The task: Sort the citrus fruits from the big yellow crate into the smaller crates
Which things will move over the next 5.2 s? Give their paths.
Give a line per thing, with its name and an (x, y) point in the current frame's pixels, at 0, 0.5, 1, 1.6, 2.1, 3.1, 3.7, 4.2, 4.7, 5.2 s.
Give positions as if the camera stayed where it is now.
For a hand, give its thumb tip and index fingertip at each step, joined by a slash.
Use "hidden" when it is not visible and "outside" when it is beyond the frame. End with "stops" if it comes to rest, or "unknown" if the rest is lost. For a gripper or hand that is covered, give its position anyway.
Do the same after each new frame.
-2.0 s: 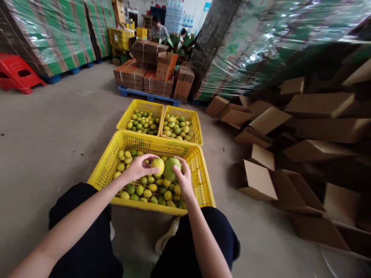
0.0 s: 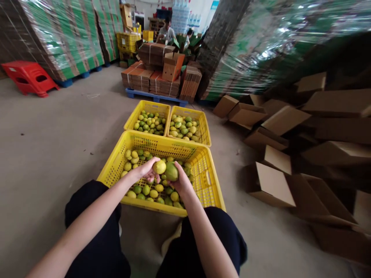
small yellow lemon: (160, 167) (162, 160) (165, 153) (160, 158) (155, 158) (155, 158) (152, 159) (161, 154) (163, 156) (158, 157)
large light green citrus: (172, 171) (172, 167) (181, 158) (171, 169) (173, 168) (176, 169) (174, 168) (181, 161) (180, 158) (174, 161)
left hand: (162, 157)/(160, 176) (166, 159)/(161, 160) (165, 164)/(163, 145) (165, 156)/(164, 153) (155, 149)/(158, 155) (155, 149)/(158, 154) (147, 152)/(158, 154) (167, 162)/(161, 147) (165, 162)/(159, 148) (166, 161)/(161, 150)
right hand: (173, 160)/(168, 167) (176, 160)/(171, 165) (172, 164)/(188, 154) (170, 161)/(173, 160) (179, 161)/(174, 159) (179, 158)/(174, 160) (179, 159)/(172, 161) (173, 163)/(185, 155) (172, 165)/(186, 153) (169, 161)/(173, 158)

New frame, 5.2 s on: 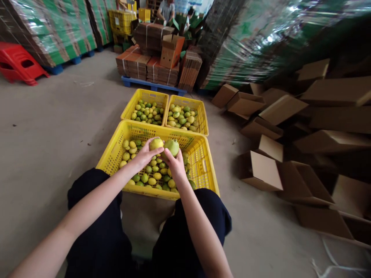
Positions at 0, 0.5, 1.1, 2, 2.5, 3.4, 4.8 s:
small yellow lemon: (157, 145) (157, 150) (158, 155) (164, 144) (161, 140) (163, 143) (156, 150)
large light green citrus: (172, 148) (170, 155) (172, 156) (182, 146) (177, 147) (174, 151) (170, 155)
right hand: (167, 148)/(171, 145) (175, 146)/(172, 147) (176, 146)/(171, 149) (175, 148)/(190, 137) (175, 149)/(183, 142) (171, 148)/(176, 146) (168, 159)/(170, 147)

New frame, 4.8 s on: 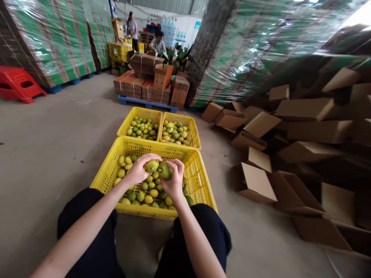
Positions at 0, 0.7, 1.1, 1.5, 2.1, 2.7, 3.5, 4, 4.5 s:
small yellow lemon: (152, 165) (148, 155) (146, 159) (144, 158) (148, 175) (148, 165) hidden hidden hidden
large light green citrus: (166, 170) (168, 170) (167, 165) (171, 171) (167, 176) (172, 167) (197, 171) (160, 209) hidden
left hand: (150, 171)/(161, 162) (147, 155)/(149, 155) (146, 154)/(148, 154) (144, 152)/(150, 152) (149, 157)/(153, 168) (146, 158)/(151, 154) unknown
right hand: (164, 174)/(165, 162) (171, 165)/(170, 163) (174, 164)/(173, 161) (176, 161)/(166, 164) (171, 165)/(164, 167) (178, 160)/(172, 155) (203, 166)/(196, 161) (155, 201)/(151, 200) (174, 158)/(173, 157)

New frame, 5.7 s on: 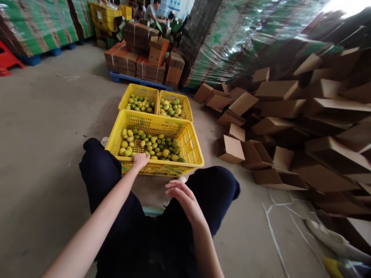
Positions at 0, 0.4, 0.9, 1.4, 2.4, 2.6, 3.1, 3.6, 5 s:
dark green lime: hidden hidden hidden hidden (161, 141) (168, 134) (181, 144) (186, 141) (181, 130)
left hand: (149, 154)/(144, 159) (148, 155)/(145, 160) (148, 160)/(148, 162) (148, 159)/(148, 162) (148, 158)/(147, 161) (148, 156)/(147, 159) (132, 145)/(130, 144) (136, 146)/(133, 144) (160, 116)/(159, 123)
right hand: (175, 187)/(170, 182) (169, 171)/(167, 172) (161, 146)/(162, 145) (165, 150)/(165, 148) (159, 140)/(160, 141) (168, 131)/(164, 135) (181, 137)/(179, 139) (185, 136)/(184, 139) (176, 132)/(177, 126)

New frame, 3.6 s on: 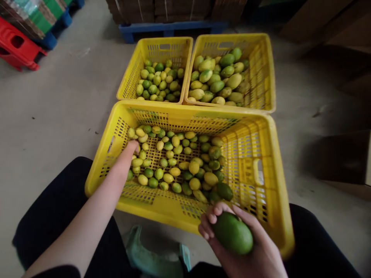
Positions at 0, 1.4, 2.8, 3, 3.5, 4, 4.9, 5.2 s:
dark green lime: (233, 233) outside outside outside (187, 249) (164, 235) (132, 216) (133, 223)
large bumpy yellow citrus: hidden (139, 183) (132, 247) (130, 241) (138, 224) (155, 229) (178, 256) (190, 271)
left hand: (147, 152)/(145, 146) (126, 177)/(140, 176) outside/(140, 207) outside/(141, 191) (128, 256)/(158, 196) outside/(166, 182) (143, 255)/(138, 191) (142, 256)/(129, 199)
right hand: (233, 204)/(225, 210) outside/(178, 268) outside outside/(207, 275) (182, 273)/(186, 202) (140, 255)/(146, 211) unknown

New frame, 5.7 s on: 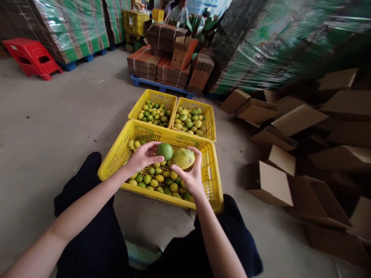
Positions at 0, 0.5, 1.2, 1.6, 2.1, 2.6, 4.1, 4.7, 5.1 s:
large bumpy yellow citrus: (183, 158) (180, 155) (179, 147) (179, 151) (180, 155) (178, 155) (181, 154) (184, 159) (183, 158)
left hand: (165, 158)/(164, 145) (159, 149)/(162, 144) (159, 146)/(158, 142) (159, 147)/(160, 145) (162, 150)/(161, 146) (161, 145)/(160, 156) (165, 161)/(162, 144) stops
right hand: (171, 164)/(186, 149) (177, 159)/(178, 147) (184, 155)/(185, 148) (182, 154)/(178, 149) (182, 155)/(179, 151) (186, 149)/(175, 151) (177, 160)/(189, 148) (182, 165)/(196, 166) (181, 164)/(192, 166)

